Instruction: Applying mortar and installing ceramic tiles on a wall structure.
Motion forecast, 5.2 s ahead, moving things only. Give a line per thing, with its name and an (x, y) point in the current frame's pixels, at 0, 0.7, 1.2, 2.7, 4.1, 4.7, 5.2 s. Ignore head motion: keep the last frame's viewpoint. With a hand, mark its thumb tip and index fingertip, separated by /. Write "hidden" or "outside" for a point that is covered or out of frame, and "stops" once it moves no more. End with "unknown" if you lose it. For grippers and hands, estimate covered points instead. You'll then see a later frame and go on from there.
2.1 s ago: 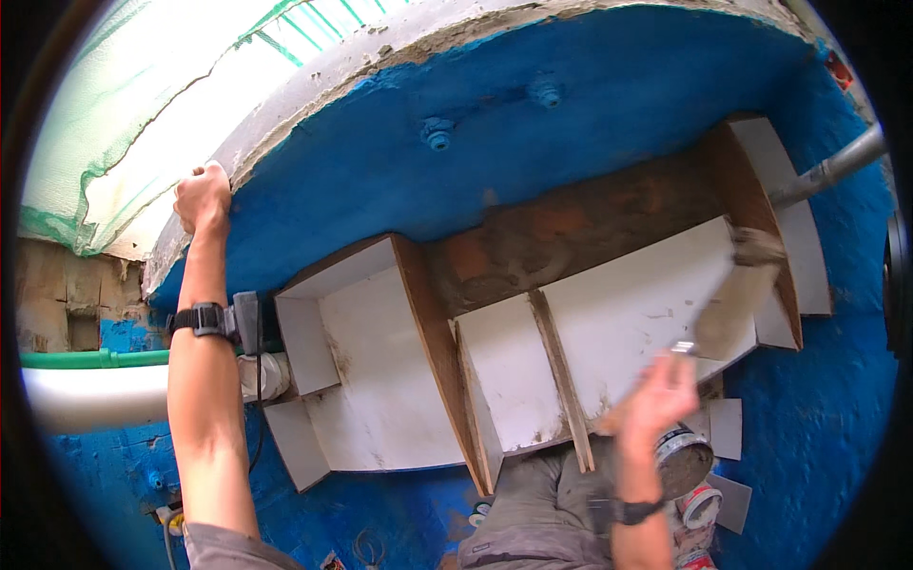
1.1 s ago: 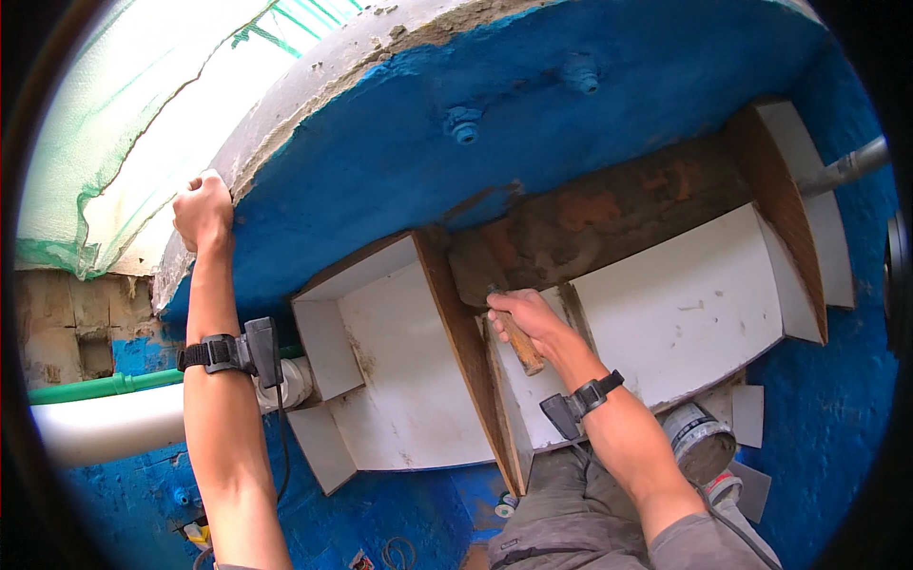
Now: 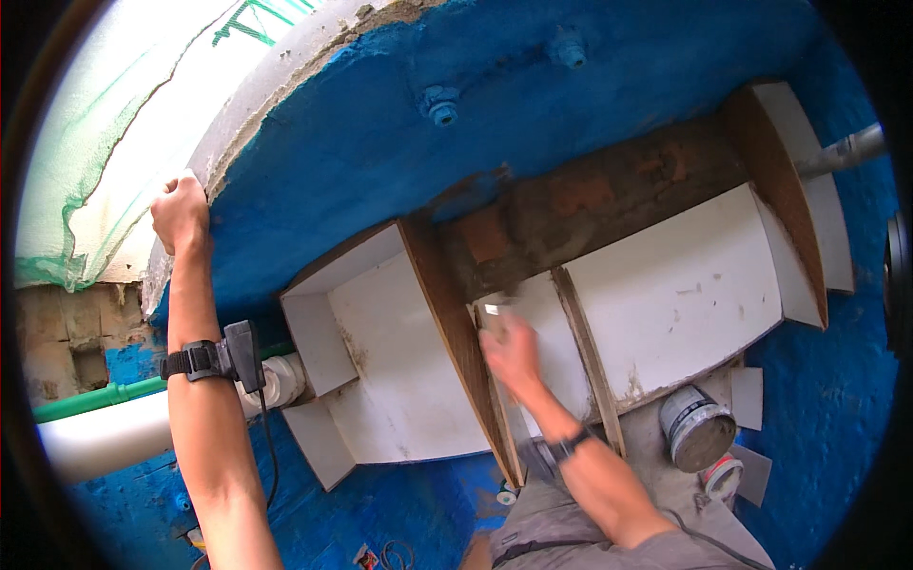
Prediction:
metal trowel with wooden handle: (485, 289) (483, 290) (473, 282) (487, 279) (463, 291) (481, 311) (522, 288)
right hand: (499, 326)/(511, 316) (476, 307)/(482, 315) (497, 318)/(496, 324) (503, 344)/(504, 308) (478, 293)/(488, 321) (503, 308)/(520, 334) (522, 314)/(538, 317)

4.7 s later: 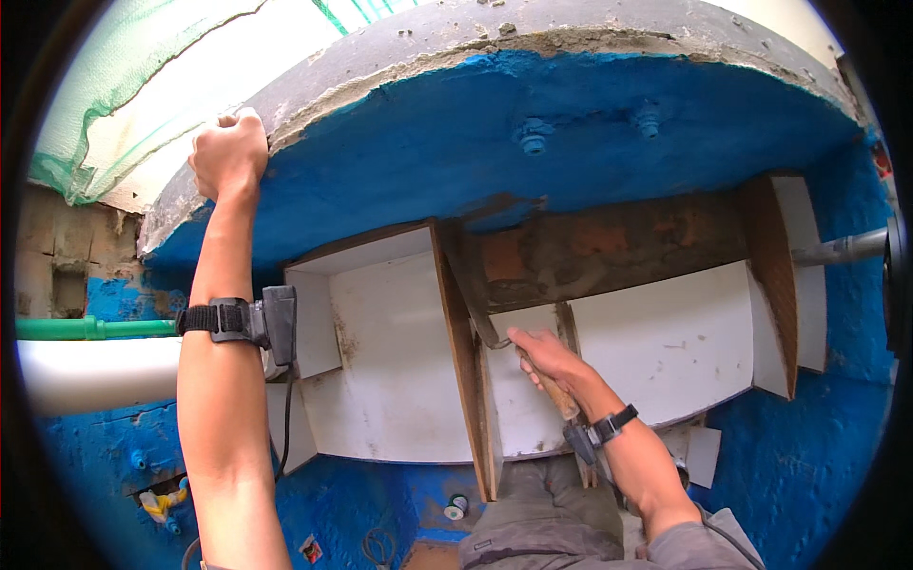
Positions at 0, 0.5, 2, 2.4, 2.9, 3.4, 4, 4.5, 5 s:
metal trowel with wooden handle: (488, 328) (525, 314) (498, 316) (505, 338) (509, 357) (510, 359) (507, 299) (508, 332) (500, 289)
right hand: (510, 329)/(520, 356) (522, 338)/(533, 344) (508, 309)/(519, 327) (515, 329)/(528, 348) (518, 347)/(528, 366) (519, 350)/(530, 370) (505, 302)/(524, 311) (519, 350)/(535, 343) (500, 299)/(516, 294)

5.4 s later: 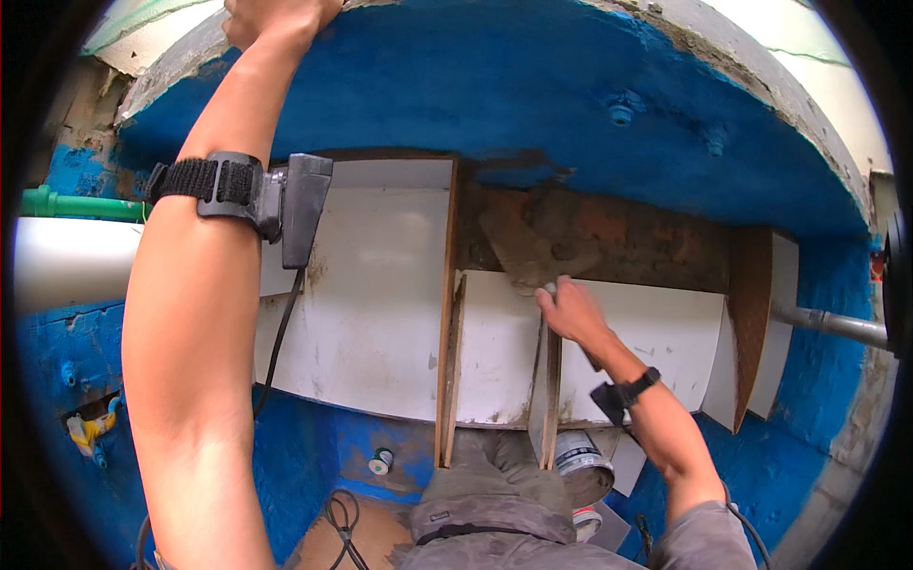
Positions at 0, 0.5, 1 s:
metal trowel with wooden handle: (532, 274) (533, 274) (579, 267)
right hand: (543, 296)/(559, 293) (533, 310)/(547, 306) (595, 300)/(605, 290)

